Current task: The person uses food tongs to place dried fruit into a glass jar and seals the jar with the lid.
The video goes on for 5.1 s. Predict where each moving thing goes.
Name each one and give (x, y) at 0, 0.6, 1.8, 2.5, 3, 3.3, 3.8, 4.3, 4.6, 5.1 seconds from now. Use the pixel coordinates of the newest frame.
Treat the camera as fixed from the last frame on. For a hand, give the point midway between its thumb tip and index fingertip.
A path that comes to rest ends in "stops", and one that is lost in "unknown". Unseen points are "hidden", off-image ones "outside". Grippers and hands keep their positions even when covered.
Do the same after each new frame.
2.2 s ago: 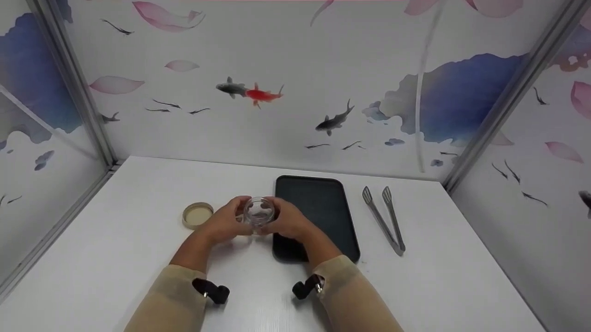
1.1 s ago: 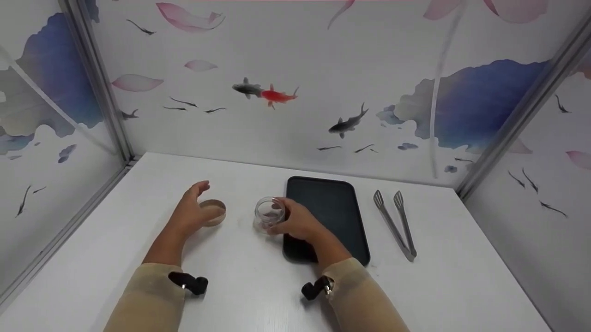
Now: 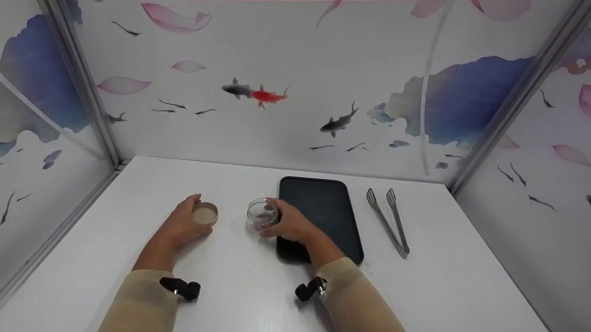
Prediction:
beige jar lid: (204, 214) (205, 214) (224, 202) (228, 195) (233, 191) (238, 196) (245, 202) (246, 204) stops
left hand: (212, 211) (213, 210) (234, 199) (238, 195) (243, 192) (250, 194) (255, 200) (257, 203) stops
right hand: (268, 216) (265, 219) (262, 210) (260, 208) (259, 209) (257, 210) stops

